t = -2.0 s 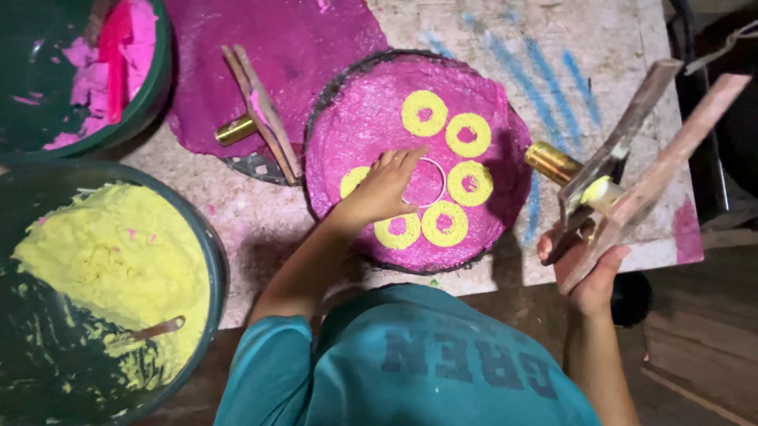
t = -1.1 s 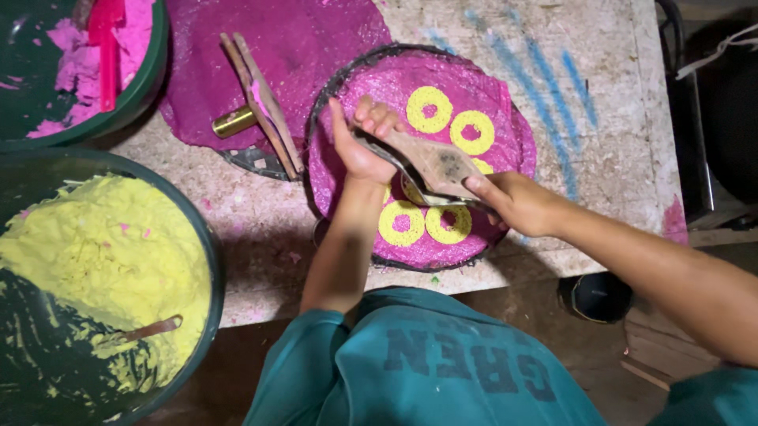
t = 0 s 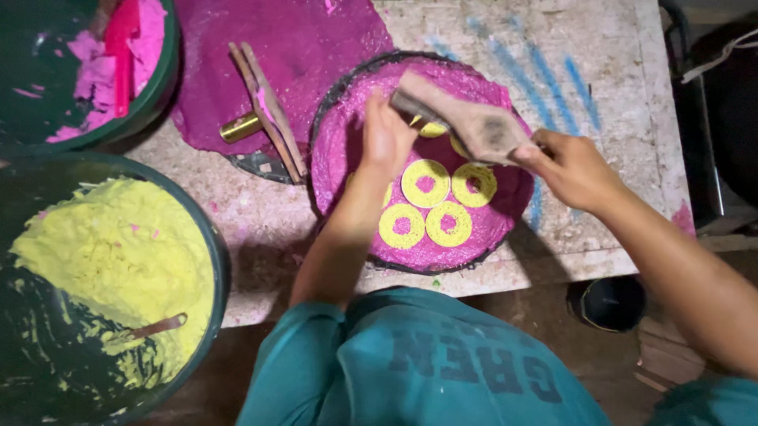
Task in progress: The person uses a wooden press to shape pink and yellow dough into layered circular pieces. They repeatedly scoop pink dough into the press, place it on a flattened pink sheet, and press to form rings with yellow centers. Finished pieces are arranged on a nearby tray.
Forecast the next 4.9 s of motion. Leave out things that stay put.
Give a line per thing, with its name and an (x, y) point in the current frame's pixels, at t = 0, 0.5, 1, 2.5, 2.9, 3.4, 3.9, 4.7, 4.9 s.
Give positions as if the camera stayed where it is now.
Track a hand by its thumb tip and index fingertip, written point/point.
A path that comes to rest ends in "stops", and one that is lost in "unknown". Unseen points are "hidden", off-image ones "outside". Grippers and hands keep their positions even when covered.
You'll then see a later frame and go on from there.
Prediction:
wooden press with brass nozzle and yellow dough: (480, 130) (579, 165) (603, 185) outside outside outside outside outside outside
thin white ring mold: (425, 183) (431, 185) (391, 134) (381, 142) stops
wooden spreader with yellow dough: (148, 331) (148, 331) (148, 331) (148, 331) (148, 331) (86, 281) (67, 317) (109, 262) (99, 282)
left hand: (377, 87)/(417, 82) (433, 214)/(426, 147) (396, 158)/(374, 94) (195, 409)/(204, 388) outside outside (10, 367)/outside outside (22, 334)/outside
right hand: (520, 152)/(530, 155) (607, 208)/(552, 211) (627, 234)/(570, 226) (222, 399)/(215, 349) (29, 349)/outside (41, 313)/(52, 293) (8, 376)/outside (41, 304)/(48, 293) (22, 331)/outside

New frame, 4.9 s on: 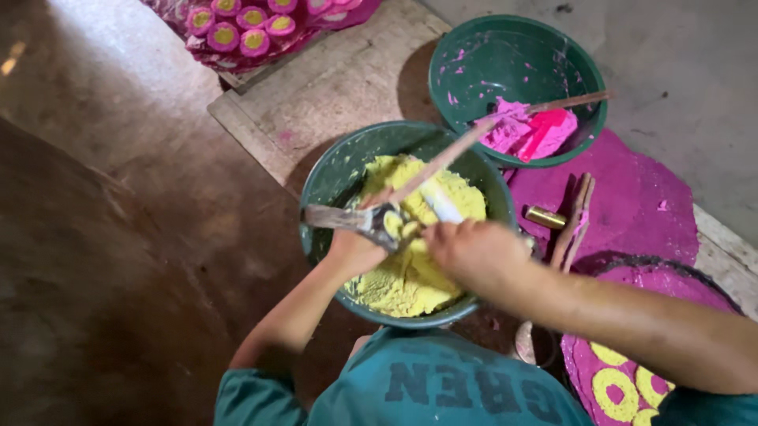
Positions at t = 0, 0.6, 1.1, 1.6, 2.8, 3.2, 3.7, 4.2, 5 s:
wooden press with brass nozzle and yellow dough: (394, 217) (432, 233) (499, 342) (653, 416) outside outside outside outside outside
thin white ring mold: (664, 350) (664, 350) (664, 350) (664, 350) (664, 350) (688, 399) outside stops
round black tray lined with pink sheet: (657, 349) (657, 349) (657, 349) (657, 349) (752, 423) (737, 414) outside stops
wooden spreader with yellow dough: (420, 233) (419, 249) (417, 262) stops
left hand: (412, 232)/(400, 190) (419, 278)/(433, 261) (484, 336)/(500, 308) outside/(623, 402) (639, 396)/(661, 365) (694, 401)/(698, 358) outside (702, 302)/(721, 316) (715, 308)/(725, 321)
right hand: (460, 245)/(441, 225) (516, 226)/(483, 164) (564, 384)/(574, 373) outside outside outside outside outside outside

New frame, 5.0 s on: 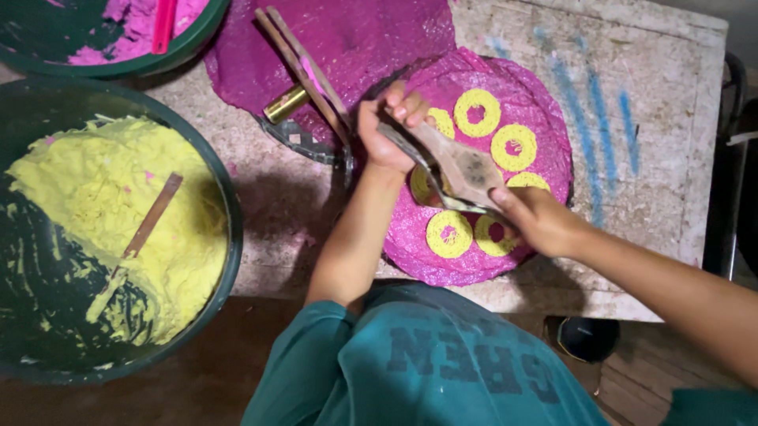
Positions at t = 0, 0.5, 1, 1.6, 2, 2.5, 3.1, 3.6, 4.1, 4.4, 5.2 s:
wooden press with brass nozzle and yellow dough: (462, 174) (587, 149) (598, 186) (492, 169) (415, 149) (420, 144) (439, 157) (565, 139) outside outside outside
wooden press with brass nozzle and pink dough: (304, 80) (304, 80) (304, 80) (304, 80) (304, 80) (304, 80) (304, 80) (304, 80) (304, 80) (307, 83) (228, 122)
thin white ring mold: (434, 185) (434, 183) (396, 165) (388, 172) (388, 172) (388, 172) (388, 172) (389, 168) (304, 234) (287, 241) (277, 225)
left hand: (378, 98)/(390, 106) (448, 206)/(422, 154) (409, 189)/(386, 135) (396, 147)/(383, 94) (284, 80)/(331, 101) (313, 78)/(341, 103) (328, 99)/(368, 101) (400, 198)/(379, 133) (319, 258)/(278, 211) (303, 263)/(262, 222) (206, 214)/(150, 166)
right hand: (495, 188)/(497, 219) (621, 198)/(565, 190) (634, 238)/(564, 206) (535, 203)/(497, 226) (457, 158)/(455, 180) (456, 154)/(458, 160) (483, 166)/(482, 179) (600, 170)/(540, 181) (368, 30)/(390, 6) (305, 81)/(322, 37) (247, 185)/(246, 94)

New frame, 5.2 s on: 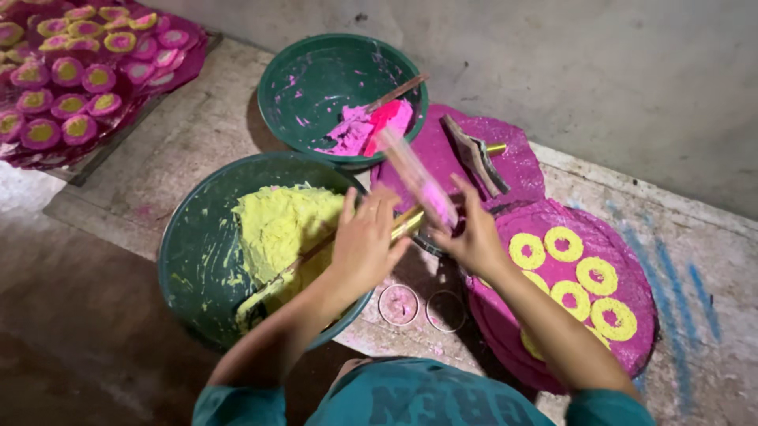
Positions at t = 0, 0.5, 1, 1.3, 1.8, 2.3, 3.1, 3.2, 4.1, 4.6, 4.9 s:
wooden press with brass nozzle and pink dough: (426, 195) (472, 382) (448, 398) (324, 284) (212, 158) (185, 162) (146, 162) (126, 171) (81, 319) (78, 324) (91, 322)
red plastic spatula: (381, 124) (381, 124) (381, 124) (381, 124) (377, 102) (368, 99) (266, 214) (264, 170) (274, 245) (249, 207) (247, 206)
left hand: (408, 239)/(395, 199) (505, 372)/(517, 370) (414, 357)/(429, 335) (308, 342)/(338, 329) (245, 202)/(252, 194) (217, 202)/(221, 197) (200, 173)/(200, 169) (189, 181)/(192, 175) (159, 315)/(146, 301) (157, 322)/(140, 303) (163, 322)/(152, 306)
right hand: (432, 232)/(456, 178) (524, 397)/(508, 329) (557, 390)/(536, 385) (444, 223)/(432, 218) (377, 108)/(389, 97) (396, 107)/(395, 102) (260, 224)/(258, 223) (261, 192)/(253, 192) (265, 242)/(260, 248) (264, 231)/(263, 232) (250, 222)/(255, 219)

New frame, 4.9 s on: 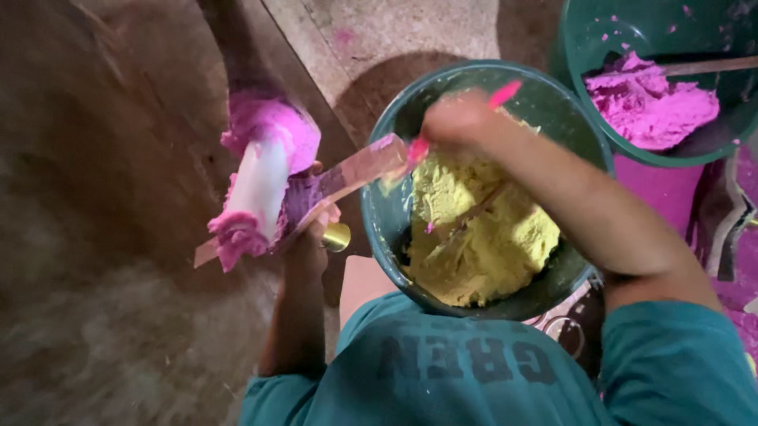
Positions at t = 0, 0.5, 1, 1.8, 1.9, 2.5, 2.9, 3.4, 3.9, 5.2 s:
wooden press with brass nozzle and pink dough: (278, 189) (277, 191) (269, 204) (276, 205) (277, 199) (288, 194) (293, 189) (308, 178) (357, 171) (350, 142)
wooden spreader with yellow dough: (468, 217) (468, 217) (468, 217) (468, 217) (468, 217) (468, 217) (468, 217) (468, 217) (468, 217) (519, 234)
red plastic spatula: (450, 130) (429, 173) (452, 222) (435, 218) (428, 238) (557, 248) (547, 261) (663, 196) (649, 169) (649, 169)
left hand: (323, 215)/(321, 188) (321, 224)/(319, 199) (322, 231)/(312, 200) (330, 234)/(319, 184) (331, 229)/(318, 182) (334, 226)/(342, 209) (334, 220)/(345, 211) (340, 214)/(352, 209) (379, 202)/(364, 167) (368, 181)/(376, 177)
right hand: (440, 149)/(445, 147) (429, 181)/(428, 176) (425, 218)/(419, 215) (415, 245)/(420, 246) (410, 263)/(420, 264) (510, 279)/(510, 276) (510, 284)/(507, 278) (582, 210)/(603, 208) (431, 295)/(398, 272) (582, 270)/(570, 244)

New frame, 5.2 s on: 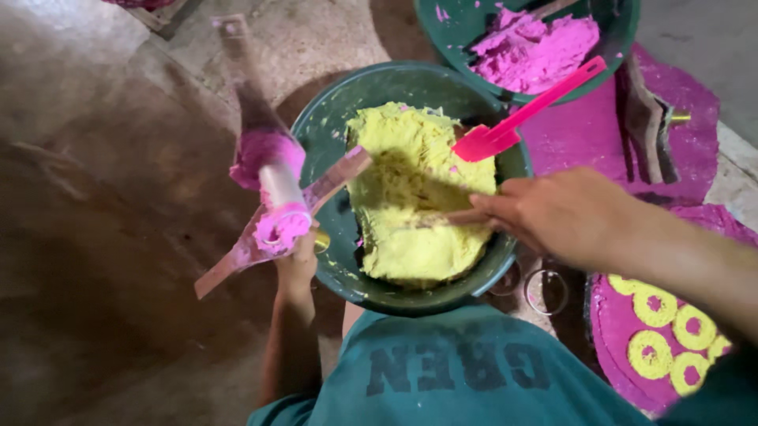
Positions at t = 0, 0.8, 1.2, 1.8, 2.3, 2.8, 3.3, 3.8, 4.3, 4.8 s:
wooden press with brass nozzle and pink dough: (275, 201) (327, 66) outside outside outside outside (441, 88) (429, 25) (403, 15) (435, 10)
wooden spreader with yellow dough: (450, 219) (423, 229) stops
wooden spreader with pink dough: (547, 12) (547, 12) outside (570, 22) (507, 88) (531, 82) (546, 100) (466, 125) (549, 41) (555, 0)
red plastic spatula: (527, 112) (505, 166) stops
left hand: (308, 228)/(312, 221) (356, 110)/(356, 102) (450, 16)/(444, 8) (451, 12)/(446, 9) (450, 10)/(447, 16) outside (457, 105)/(450, 59) (441, 76)/(447, 23) (395, 64)/(399, 58) (418, 84)/(435, 64)
right hand: (510, 229)/(493, 209) (531, 191)/(516, 159) outside (536, 17)/(541, 23) (518, 77)/(505, 76) (584, 79)/(557, 75) (509, 121)/(501, 104) (509, 155)/(496, 121) (601, 91)/(602, 50) (627, 33)/outside

